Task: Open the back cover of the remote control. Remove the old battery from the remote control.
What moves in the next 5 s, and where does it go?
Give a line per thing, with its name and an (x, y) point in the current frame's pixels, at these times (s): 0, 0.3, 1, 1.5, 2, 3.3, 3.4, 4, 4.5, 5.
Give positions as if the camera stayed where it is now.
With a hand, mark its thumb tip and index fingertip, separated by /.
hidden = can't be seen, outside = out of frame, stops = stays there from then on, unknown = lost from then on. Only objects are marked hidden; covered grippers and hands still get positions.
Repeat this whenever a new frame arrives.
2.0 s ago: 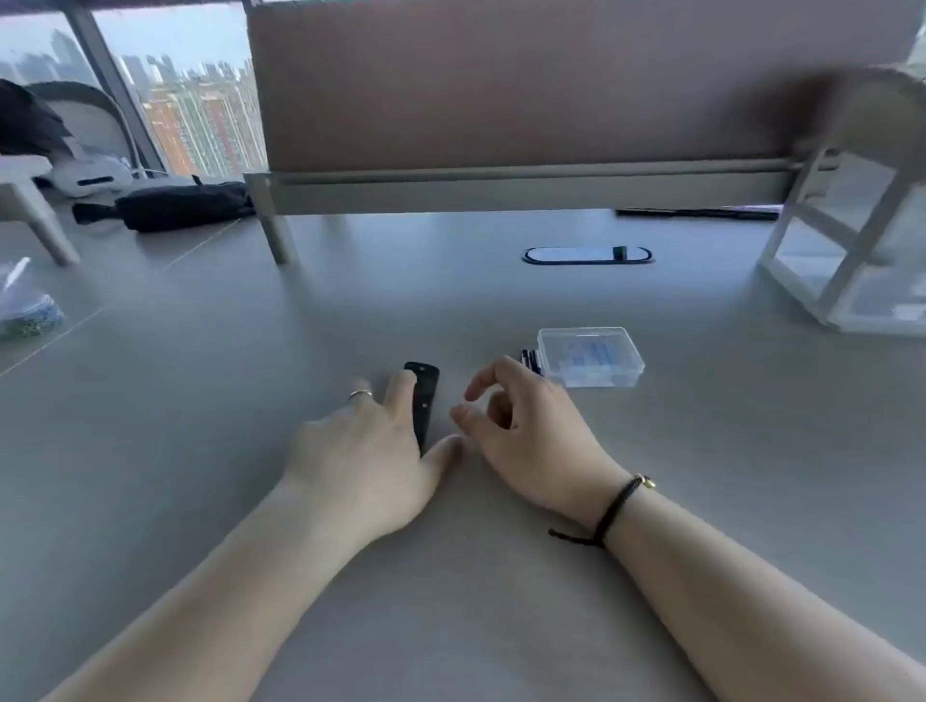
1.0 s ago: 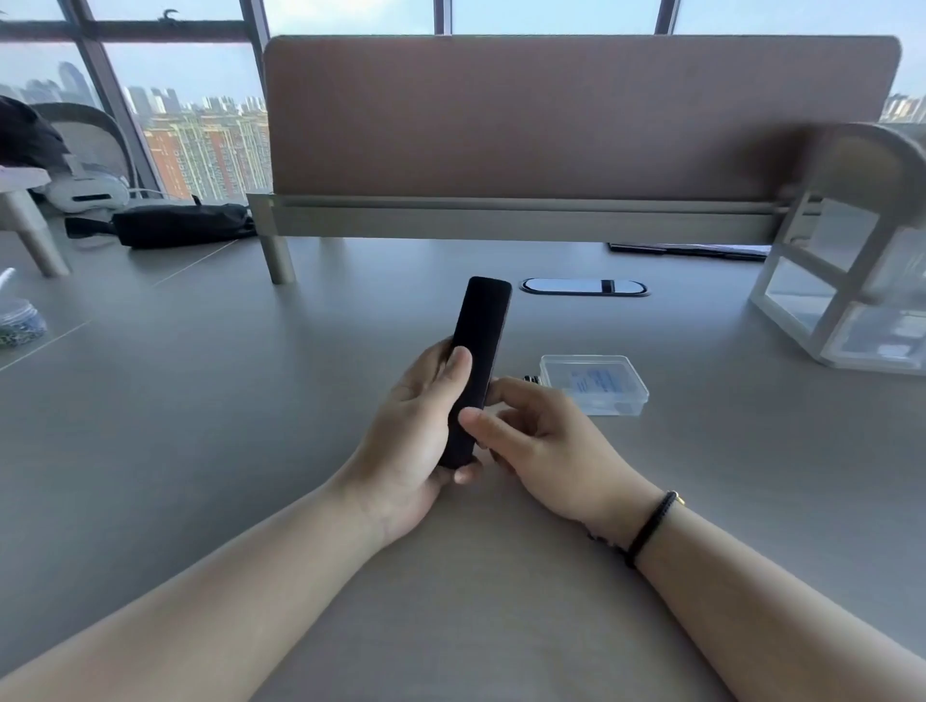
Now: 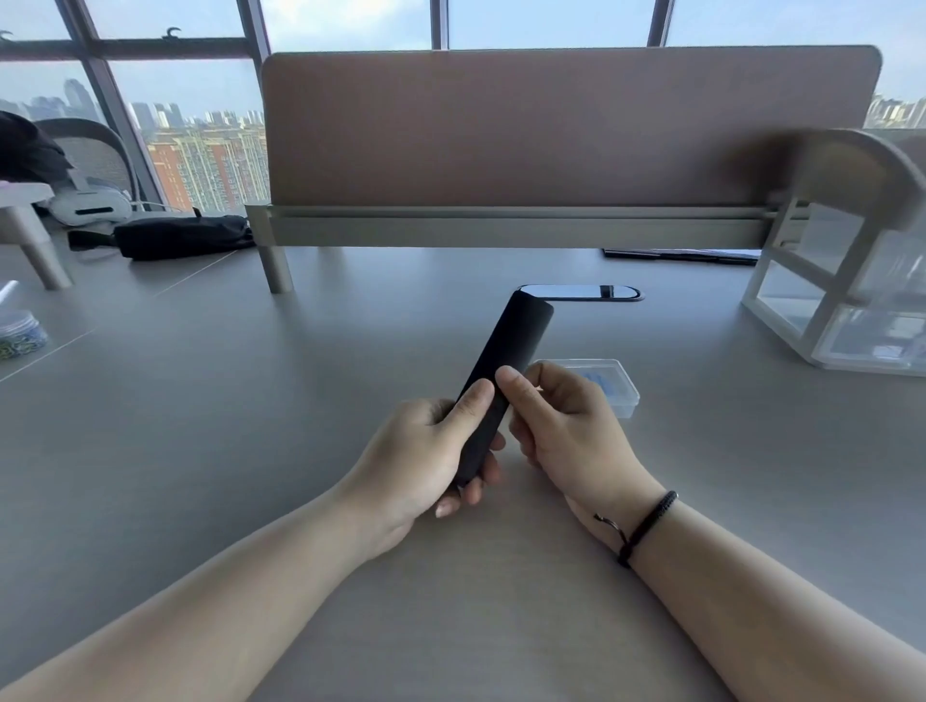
black remote control: (499, 376) (496, 380) (477, 370) (423, 352) (433, 358) (431, 341) (429, 339) (437, 355) (446, 366) (447, 376)
black battery cover: (473, 452) (474, 452) (465, 445) (443, 423) (448, 429) (423, 488) (420, 489) hidden hidden hidden
black and gold battery: hidden hidden hidden hidden hidden (450, 406) (448, 407) (448, 421) stops
left hand: (490, 382)/(497, 447) (480, 390)/(492, 441) (471, 386)/(488, 404) (440, 386)/(452, 371) (445, 382)/(473, 350) (441, 361)/(472, 367) (441, 361)/(472, 368) (437, 371)/(468, 379) (438, 368)/(485, 390) (416, 344)/(476, 387)
right hand: (503, 366)/(516, 409) (496, 371)/(509, 413) (487, 382)/(485, 397) (453, 438)/(474, 402) (465, 430)/(484, 413) (422, 488)/(456, 483) (422, 487)/(443, 485) (474, 440)/(474, 419) (448, 451)/(454, 406) (460, 440)/(453, 412)

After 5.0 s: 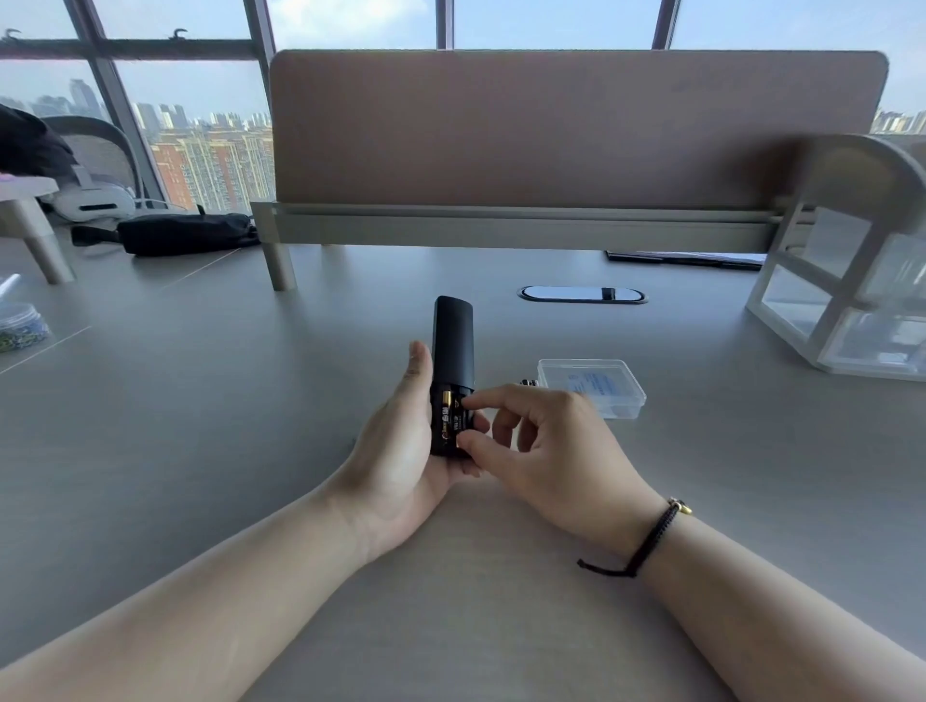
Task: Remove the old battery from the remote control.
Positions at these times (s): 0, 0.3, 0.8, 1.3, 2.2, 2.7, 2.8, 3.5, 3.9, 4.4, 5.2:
black remote control: (453, 372) (455, 375) (463, 383) (475, 364) (457, 353) (415, 348) (417, 349) (422, 338) (463, 351) stops
black and gold battery: (459, 421) (457, 424) (460, 426) (464, 428) (471, 432) (470, 459) (419, 479) stops
black and gold battery: (446, 415) (445, 417) (450, 421) (448, 411) (446, 396) (413, 381) (415, 382) (436, 396) (452, 406) stops
left hand: (423, 338)/(482, 384) (428, 340)/(491, 402) (436, 340)/(503, 423) (475, 371)/(483, 440) (463, 382)/(465, 383) (424, 376)/(427, 380) (427, 376)/(430, 377) (427, 351)/(440, 372) (414, 318)/(492, 381) (432, 331)/(507, 409) (432, 329)/(501, 400)
right hand: (465, 437)/(459, 409) (467, 434)/(467, 440) (459, 442)/(464, 452) (480, 451)/(475, 460) (476, 446)/(478, 417) (461, 485)/(457, 436) (458, 486)/(457, 432) (451, 468)/(458, 419) (452, 445)/(460, 397) (457, 440)/(461, 398) (454, 441)/(450, 390)

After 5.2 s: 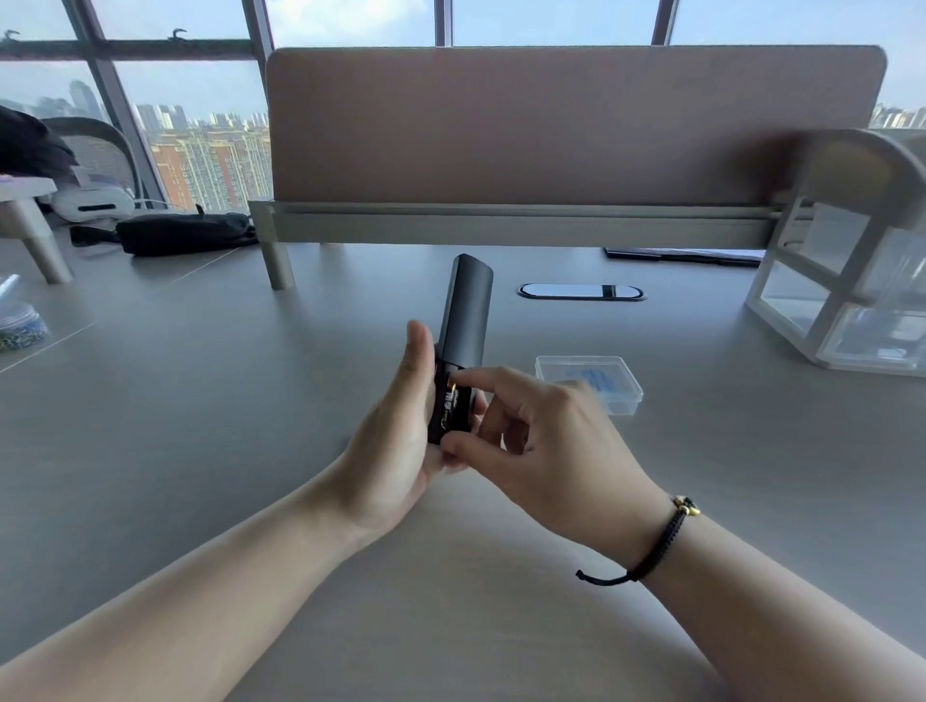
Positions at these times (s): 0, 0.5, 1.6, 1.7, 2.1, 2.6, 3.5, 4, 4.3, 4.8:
black remote control: (460, 346) (467, 354) (472, 358) (476, 358) (487, 361) (488, 350) (353, 303) (367, 309) (378, 310) (383, 312)
black and gold battery: (449, 405) (447, 402) (449, 411) (450, 412) hidden hidden (457, 480) (433, 470) (408, 478) (408, 478)
left hand: (426, 325)/(496, 396) (426, 322)/(512, 387) (445, 333)/(495, 410) (458, 338)/(497, 405) (488, 395)/(491, 423) (486, 380)/(498, 410) (329, 292)/(373, 328) (341, 298)/(389, 331) (351, 302)/(399, 333) (354, 300)/(399, 336)
right hand: (449, 437)/(445, 387) (458, 425)/(451, 403) (461, 434)/(465, 400) (462, 426)/(467, 405) (481, 410)/(481, 423) (477, 399)/(482, 410) (468, 435)/(473, 446) (434, 496)/(436, 427) (440, 455)/(461, 401) (477, 434)/(513, 412)

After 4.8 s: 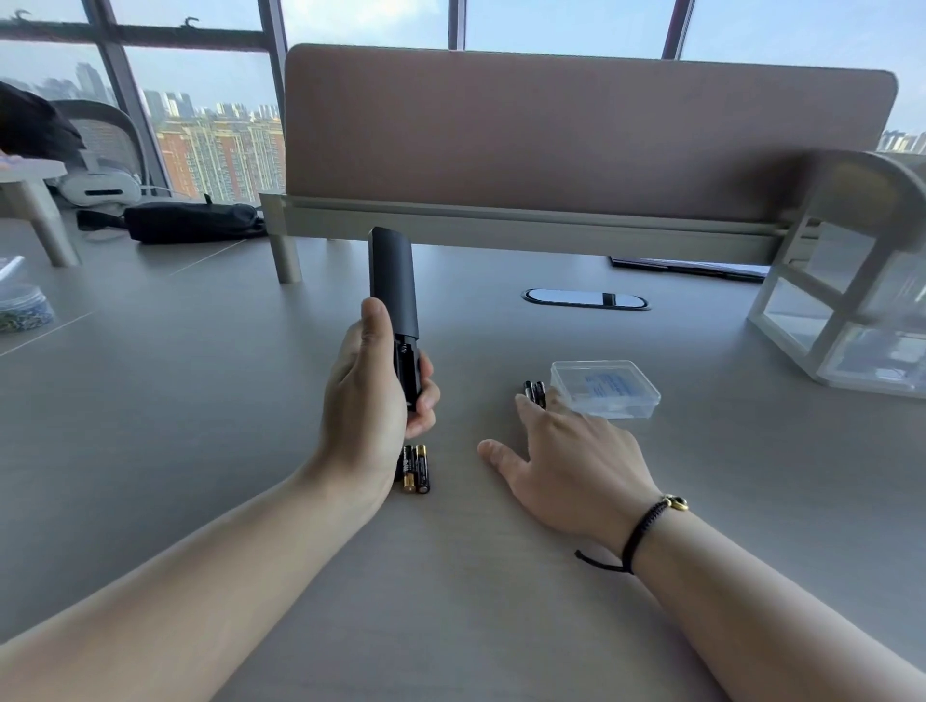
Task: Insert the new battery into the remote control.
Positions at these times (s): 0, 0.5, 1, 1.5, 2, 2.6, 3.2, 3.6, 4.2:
black remote control: (398, 311) (419, 320) (428, 329) (444, 323) (442, 327) (453, 340) (436, 320) (448, 316) (456, 318)
black and purple battery: (530, 391) (501, 432) (500, 425) (495, 399) (522, 392) (518, 369) (511, 377) (503, 383) (481, 400)
black and purple battery: (540, 392) (511, 424) (516, 422) (496, 379) (471, 405) (465, 405) (438, 402) (443, 413) (452, 421)
left hand: (371, 298)/(412, 335) (388, 303)/(436, 339) (431, 362)/(447, 352) (477, 373)/(458, 366) (462, 378)/(460, 367) (464, 376)/(476, 357) (454, 342)/(464, 344) (467, 376)/(477, 358) (474, 382)/(500, 350)
right hand: (484, 436)/(519, 416) (514, 431)/(527, 443) (514, 425)/(505, 403) (495, 397)/(487, 378) (514, 383)/(517, 374) (506, 386)/(514, 354) (496, 396)/(508, 365) (489, 399)/(495, 370) (469, 420)/(490, 404)

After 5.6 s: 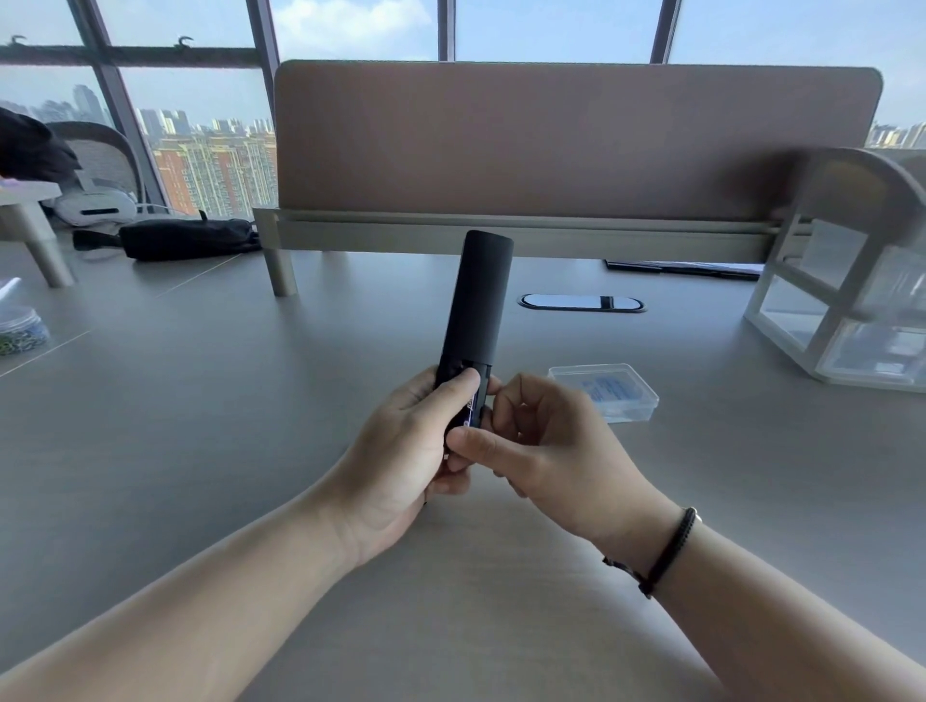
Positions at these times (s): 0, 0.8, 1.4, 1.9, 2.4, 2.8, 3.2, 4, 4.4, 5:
black remote control: (472, 333) (480, 340) (460, 337) (433, 323) (441, 345) (446, 357) (461, 360) (466, 361) (450, 352) (447, 364)
black and purple battery: (476, 405) (484, 400) (474, 409) (458, 403) (463, 407) (464, 419) (477, 430) (474, 411) (461, 402) (455, 417)
black and purple battery: (459, 421) (458, 442) (484, 411) (504, 387) (518, 366) (509, 372) (497, 381) (463, 414) (447, 408) (440, 416)
left hand: (472, 375)/(502, 394) (477, 379)/(510, 402) (474, 371)/(501, 386) (448, 362)/(477, 370) (456, 393)/(481, 369) (455, 437)/(493, 386) (462, 447)/(508, 393) (469, 375)/(513, 391) (452, 353)/(494, 374) (454, 379)/(492, 378)
right hand: (448, 434)/(511, 437) (459, 419)/(482, 416) (467, 434)/(480, 395) (500, 409)/(490, 365) (509, 385)/(520, 350) (499, 387)/(513, 359) (480, 397)/(504, 371) (465, 423)/(456, 376) (455, 434)/(463, 336) (447, 462)/(465, 355)

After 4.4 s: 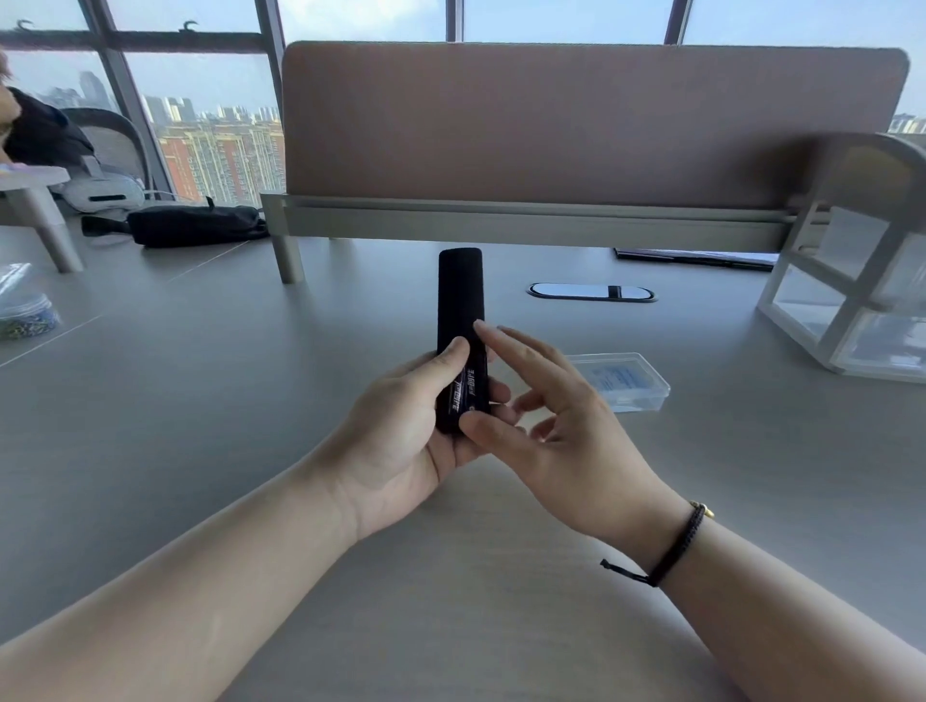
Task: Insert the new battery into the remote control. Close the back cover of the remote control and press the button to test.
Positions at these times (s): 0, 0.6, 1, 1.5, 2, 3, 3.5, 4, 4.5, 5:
black remote control: (462, 337) (458, 349) (412, 317) (346, 293) (330, 278) (444, 319) (458, 321) (467, 314) (466, 312) (447, 344)
black battery cover: hidden hidden hidden (379, 456) (384, 430) (462, 387) (459, 388) (460, 385) (458, 388) (446, 406)
black and purple battery: (472, 388) (465, 403) (432, 364) (387, 340) (376, 329) hidden hidden hidden hidden hidden
black and purple battery: (457, 394) (451, 402) (419, 370) (378, 347) (366, 334) hidden hidden hidden hidden hidden
left hand: (464, 338)/(505, 359) (465, 364)/(503, 364) (420, 333)/(448, 334) (374, 315)/(391, 311) (358, 306)/(373, 290) (445, 314)/(493, 336) (457, 332)/(502, 337) (450, 327)/(509, 337) (455, 330)/(520, 341) (429, 320)/(497, 360)
right hand: (466, 419)/(475, 320) (457, 446)/(476, 340) (460, 431)/(495, 331) (404, 480)/(423, 396) (355, 455)/(375, 386) (443, 423)/(466, 366) (447, 418)/(464, 357) (453, 414)/(469, 366) (448, 421)/(468, 367) (430, 438)/(447, 383)

